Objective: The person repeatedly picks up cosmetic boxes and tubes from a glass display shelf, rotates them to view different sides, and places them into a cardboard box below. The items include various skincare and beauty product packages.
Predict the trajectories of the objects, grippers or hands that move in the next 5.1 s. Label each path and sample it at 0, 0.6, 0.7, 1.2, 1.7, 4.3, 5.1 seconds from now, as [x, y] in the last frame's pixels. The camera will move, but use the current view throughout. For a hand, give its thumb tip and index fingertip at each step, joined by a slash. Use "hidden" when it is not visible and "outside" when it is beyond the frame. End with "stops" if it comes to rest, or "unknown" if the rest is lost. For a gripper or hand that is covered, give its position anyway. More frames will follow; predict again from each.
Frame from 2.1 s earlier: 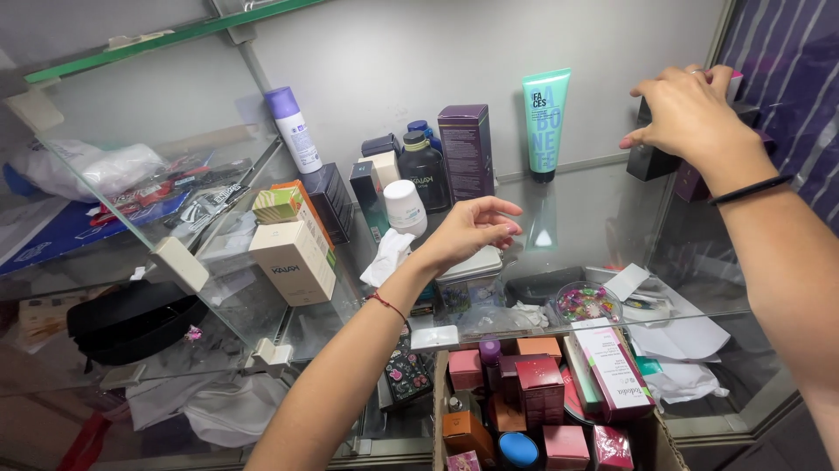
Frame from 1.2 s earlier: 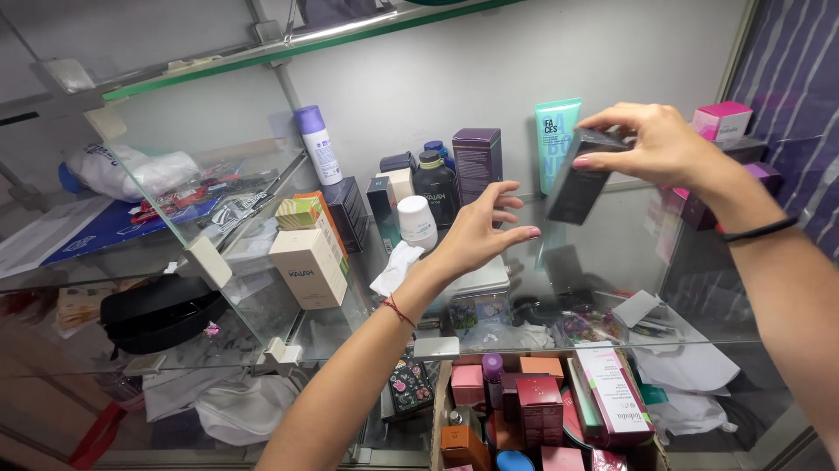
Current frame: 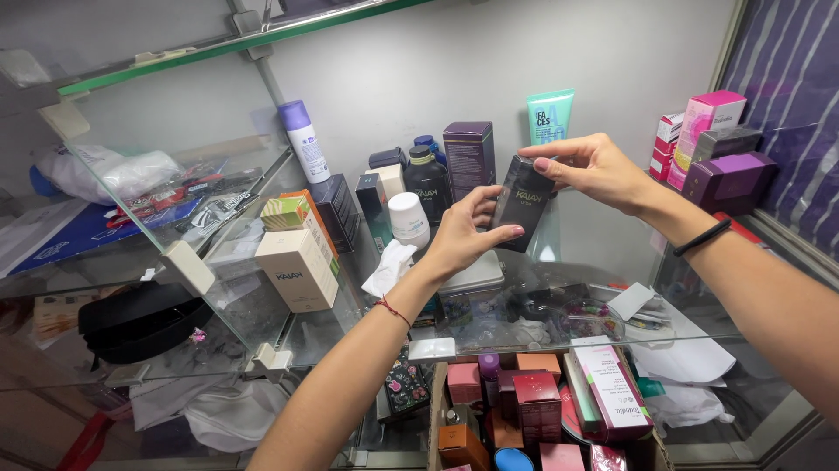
tall black perfume box: [523, 204] [522, 196] [523, 193] [513, 175] [524, 180] hidden hidden
square purple cosmetic box: [729, 184] [729, 184] [729, 184] [729, 184] [729, 184] [729, 184] [695, 195]
left hand: [520, 232]/[506, 188] [527, 237]/[497, 185] [525, 231]/[499, 190] [490, 180]/[512, 183] [524, 217]/[518, 198] [492, 183]/[528, 209] [491, 184]/[523, 212]
right hand: [534, 162]/[521, 149] [533, 170]/[528, 139] [530, 170]/[524, 137] [545, 158]/[530, 133] [546, 147]/[539, 131] unknown

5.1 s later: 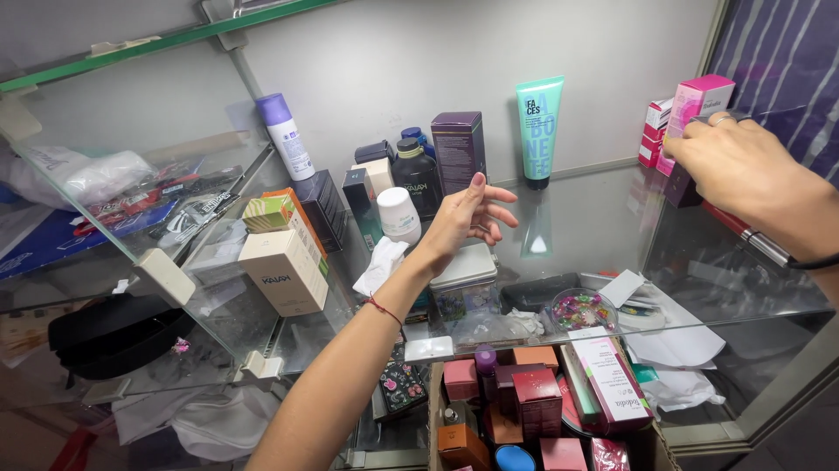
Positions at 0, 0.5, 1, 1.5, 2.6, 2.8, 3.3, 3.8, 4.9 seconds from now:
square purple cosmetic box: [688, 181] [569, 174] [511, 188] [514, 190] [518, 192] [522, 179] [520, 175] [503, 170] [564, 321]
left hand: [482, 176]/[515, 203] [519, 222]/[514, 192] [514, 213]/[504, 187] [514, 220]/[504, 185] [517, 220]/[489, 169] [528, 224]/[490, 149] [513, 205]/[503, 161] [484, 178]/[483, 162] [471, 181]/[501, 193]
right hand: [727, 166]/[691, 162] [584, 175]/[552, 145] [522, 167]/[501, 140] [535, 166]/[508, 154] [530, 171]/[513, 155] [530, 157]/[517, 147] [536, 145]/[513, 142] [529, 165]/[509, 144] [594, 339]/[590, 276]

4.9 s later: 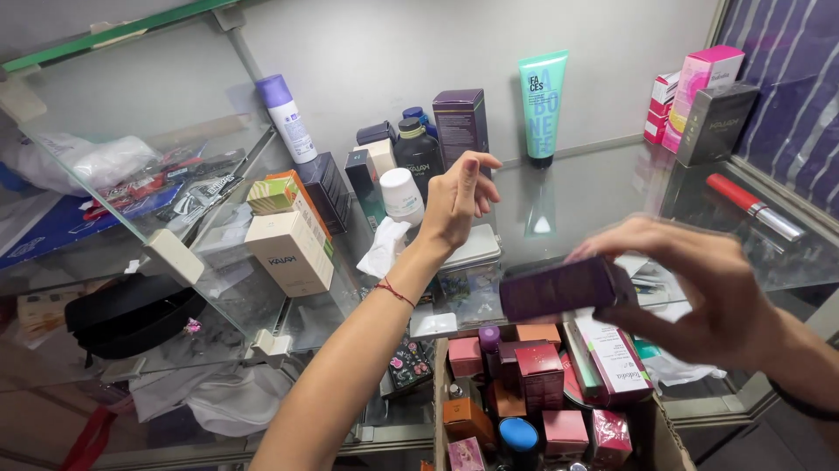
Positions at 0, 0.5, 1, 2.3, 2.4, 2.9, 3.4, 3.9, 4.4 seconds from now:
square purple cosmetic box: [558, 290] [465, 370] [462, 372] [472, 363] stops
mint green Faces tube: [541, 107] [541, 107] [541, 107] [540, 113] [538, 112] [516, 150] [520, 157] [521, 158] [519, 148]
left hand: [469, 157]/[500, 170] [477, 159]/[503, 180] [482, 160]/[505, 184] [497, 169]/[505, 193] [501, 174]/[505, 190] [531, 210]/[508, 156] [532, 215]/[526, 173] [533, 215]/[527, 172] [517, 198]/[519, 173]
right hand: [589, 310]/[585, 247] [467, 384]/[451, 346] [492, 385]/[458, 343] [541, 82]/[546, 71] [544, 80]/[546, 77] [521, 106]/[521, 105] [531, 89]/[534, 112] [531, 89]/[534, 112] [536, 81]/[530, 90]

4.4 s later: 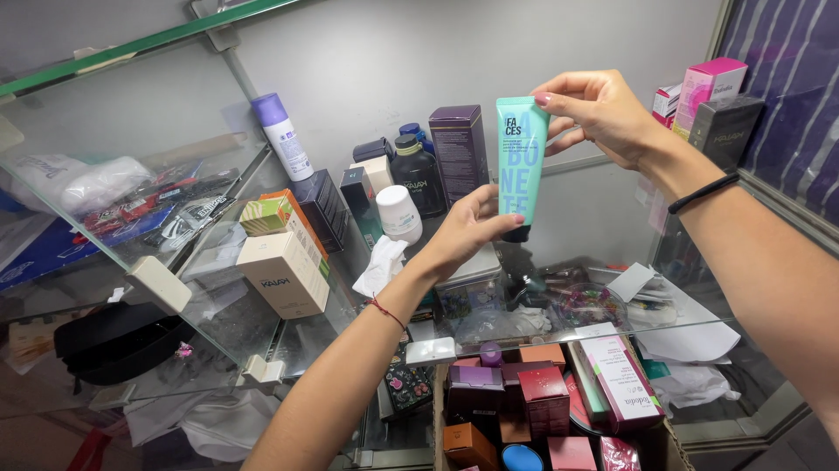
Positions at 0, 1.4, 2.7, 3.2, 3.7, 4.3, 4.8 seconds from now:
small dark gray perfume box: [724, 132] [724, 132] [724, 132] [724, 132] [703, 153] [655, 157] [523, 197]
left hand: [519, 219]/[521, 192] [498, 186]/[517, 188] [457, 168]/[521, 187] [460, 169]/[521, 189] [461, 167]/[515, 193] [490, 181]/[518, 194] [523, 236]/[505, 186]
right hand: [536, 100]/[531, 109] [524, 125]/[519, 137] unknown

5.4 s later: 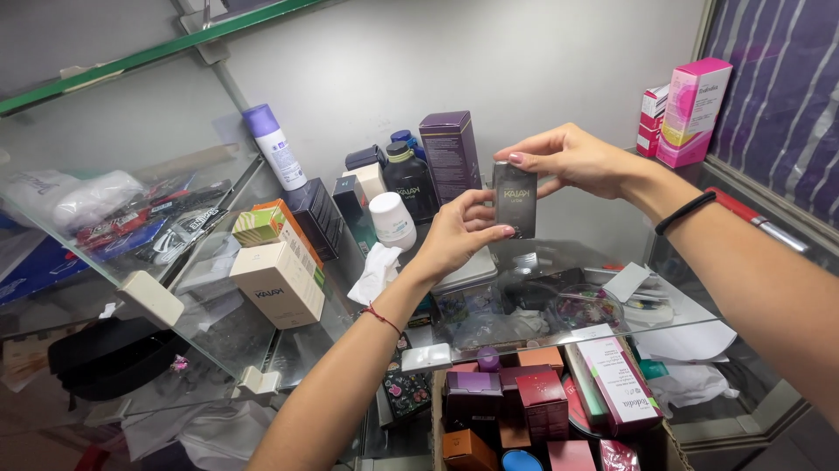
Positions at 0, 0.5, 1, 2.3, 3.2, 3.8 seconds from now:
small dark gray perfume box: [515, 199] [514, 198] [500, 182] [501, 189] [514, 183] outside
left hand: [514, 236]/[500, 193] [512, 233]/[499, 191] [485, 194]/[495, 175] [504, 209]/[495, 189] [511, 222]/[498, 186] [501, 227]/[507, 210]
right hand: [511, 158]/[497, 158] [518, 149]/[497, 157] [522, 151]/[495, 137] [510, 154]/[500, 144] [518, 173]/[506, 139] outside/[588, 445]

